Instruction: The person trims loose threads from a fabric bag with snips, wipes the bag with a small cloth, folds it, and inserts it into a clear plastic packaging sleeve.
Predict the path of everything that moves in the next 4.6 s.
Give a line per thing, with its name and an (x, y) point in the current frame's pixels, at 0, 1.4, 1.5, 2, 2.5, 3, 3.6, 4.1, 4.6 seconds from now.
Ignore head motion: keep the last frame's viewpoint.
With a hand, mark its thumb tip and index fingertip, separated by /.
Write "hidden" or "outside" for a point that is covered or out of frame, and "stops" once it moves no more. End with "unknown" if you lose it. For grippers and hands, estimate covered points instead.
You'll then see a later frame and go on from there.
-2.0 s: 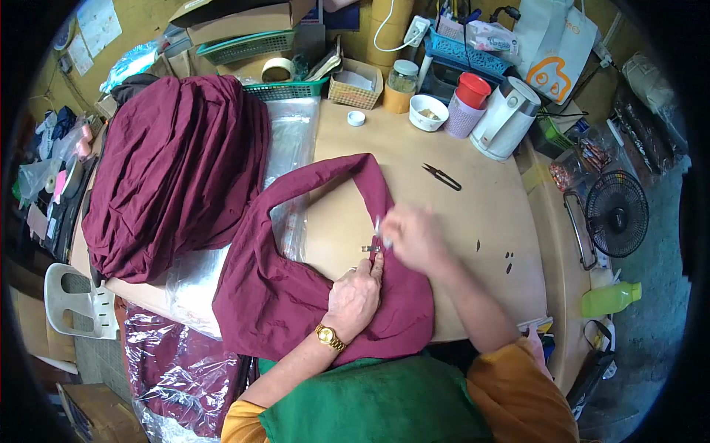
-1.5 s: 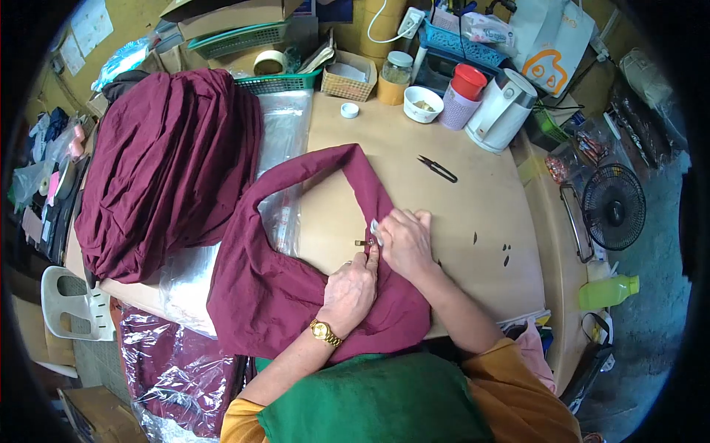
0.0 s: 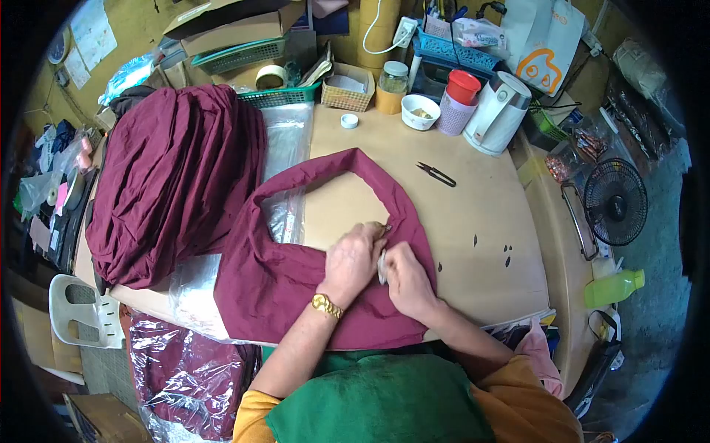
maroon fabric shoulder bag: (316, 290) (355, 292) (358, 293) (360, 303) (362, 303) (359, 296) (387, 247) (382, 271) (366, 277)
small white cloth: (383, 266) (375, 246) (383, 247) (379, 239) (441, 182) (398, 149) stops
black thread snips: (437, 174) (437, 174) (437, 174) (437, 174) (431, 171) (380, 135) stops
left hand: (379, 240)/(375, 231) (376, 303)/(362, 262) (371, 294)/(360, 254) (354, 299)/(351, 269) (354, 302)/(352, 269) (267, 224)/(277, 214) (298, 301)/(310, 269) (280, 271)/(278, 274) (410, 278)/(398, 251)
right hand: (390, 262)/(390, 260) (378, 248)/(375, 246) (388, 245)/(386, 242) (377, 242)/(376, 238) (437, 188)/(438, 183) (411, 174)/(414, 165) (469, 279)/(469, 248) (468, 240)/(465, 244) (442, 266)/(444, 267)

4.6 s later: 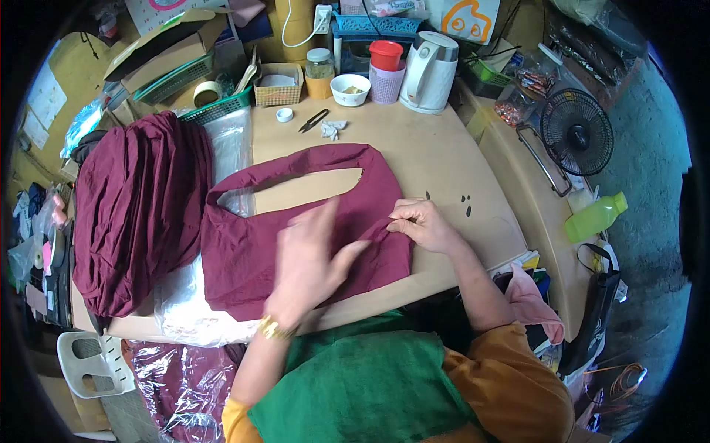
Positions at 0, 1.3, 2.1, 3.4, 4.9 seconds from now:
maroon fabric shoulder bag: (316, 253) (314, 241) (311, 233) (323, 254) (308, 252)
left hand: (349, 242)/(331, 218) (235, 302)/(232, 295) (291, 262)/(261, 231) (219, 220)/(233, 211) (214, 237)/(233, 220)
right hand: (389, 226)/(392, 227) (423, 244)/(425, 245) (348, 248)/(351, 206) (401, 162)/(371, 164) (271, 184)/(301, 178)

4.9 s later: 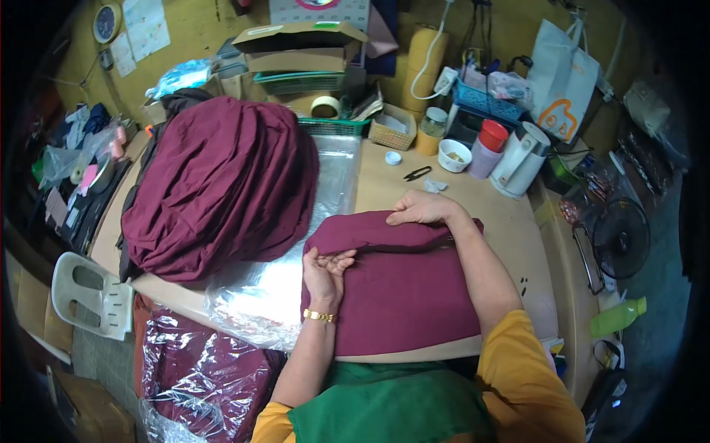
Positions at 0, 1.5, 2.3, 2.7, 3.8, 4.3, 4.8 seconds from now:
maroon fabric shoulder bag: (397, 290) (429, 295) (406, 298) (412, 298) (415, 302) (414, 301) (412, 294)
left hand: (309, 247)/(333, 239) (439, 292)/(431, 272) (368, 268)/(366, 241) (408, 300)/(406, 271) (406, 294)/(404, 267) (407, 295)/(405, 267) (413, 291)/(405, 259)
right hand: (386, 221)/(411, 225) (466, 208)/(465, 206) (435, 311)/(442, 275) (432, 267)/(435, 257) (421, 247)/(422, 248) (427, 239)/(428, 244) (422, 323)/(425, 285)

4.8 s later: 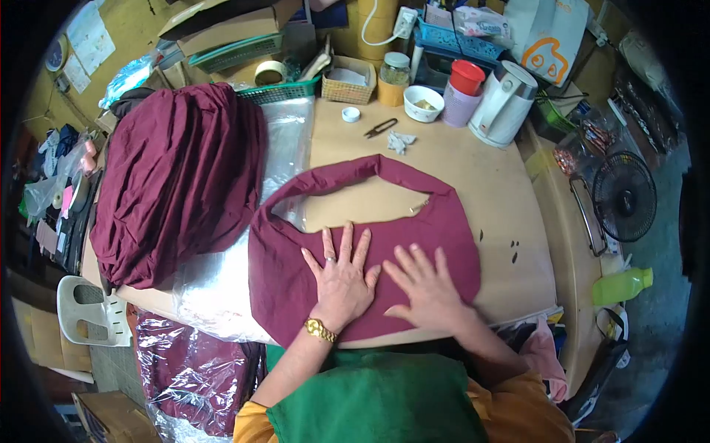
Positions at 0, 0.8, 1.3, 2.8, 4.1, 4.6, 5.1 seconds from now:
maroon fabric shoulder bag: (372, 275) (374, 264) (377, 256) (378, 242) stops
clear plastic sleeve: hidden hidden hidden (226, 289) (220, 285) (174, 341) (182, 403)
left hand: (377, 268)/(364, 232) (317, 330)/(317, 320) (318, 308)/(301, 271) (197, 274)/(193, 262) (207, 314)/(209, 326) (127, 419)/(119, 414) (278, 372)/(276, 373)
right hand: (389, 305)/(391, 260) (432, 297)/(433, 256) (423, 296)/(423, 255) (215, 289)/(208, 260) (207, 305)/(206, 295) (203, 292)/(210, 280) (238, 344)/(241, 367)

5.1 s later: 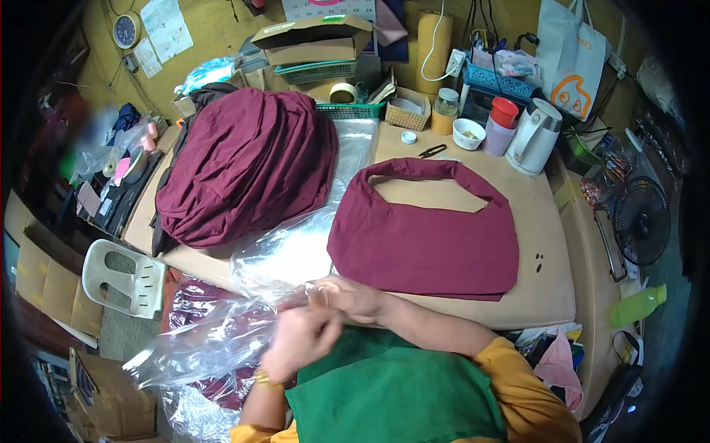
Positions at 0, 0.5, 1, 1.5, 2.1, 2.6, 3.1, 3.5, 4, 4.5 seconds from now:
clear plastic sleeve: (227, 338) (358, 301) (377, 298) (401, 303) (407, 300) (404, 295) (381, 299) (384, 283) (407, 285) (421, 287)
left hand: (332, 322)/(328, 324) (400, 265)/(389, 258) (405, 253)/(395, 257) (416, 293)/(412, 289) (384, 267)/(386, 267) (348, 253)/(354, 255) (269, 251)/(287, 247) (285, 254)/(299, 252) (294, 286)/(317, 279) (318, 318)/(330, 304)
right hand: (307, 284)/(299, 311) (420, 253)/(416, 257) (431, 237)/(428, 240) (489, 224)/(484, 233) (463, 262)/(462, 265) (481, 269)/(486, 276) (486, 269)/(489, 275) (477, 287)/(477, 292) (505, 249)/(497, 262) (525, 247)/(513, 254)

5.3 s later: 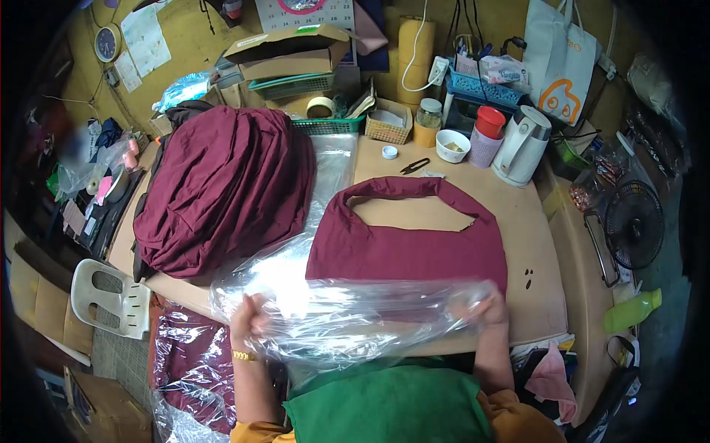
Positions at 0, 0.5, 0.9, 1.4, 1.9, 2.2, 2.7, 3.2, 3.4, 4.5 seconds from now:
maroon fabric shoulder bag: (407, 261) (407, 261) (407, 261) (407, 261) (415, 273) (415, 277) (412, 273) (449, 288) (428, 291) (466, 300)
clear plastic sleeve: (361, 318) (378, 315) (349, 323) (347, 178) (344, 194) (362, 203) (365, 203) (427, 215) (391, 226) (368, 260)
left hand: (251, 313)/(276, 307) (262, 324)/(284, 324) (219, 302)/(241, 307) (293, 248)/(269, 202) (362, 276)/(344, 252) (412, 287)/(386, 254) (417, 289)/(390, 249) (423, 329)/(430, 284) (359, 293)/(351, 266) (330, 306)/(335, 291)
right hand: (471, 313)/(462, 313) (494, 285)/(479, 309) (457, 345)/(449, 346) (472, 231)/(466, 214) (466, 295)/(482, 264) (472, 309)/(487, 278) (478, 318)/(475, 297) (457, 273)/(451, 265) (408, 265)/(410, 259) (484, 275)/(480, 269)

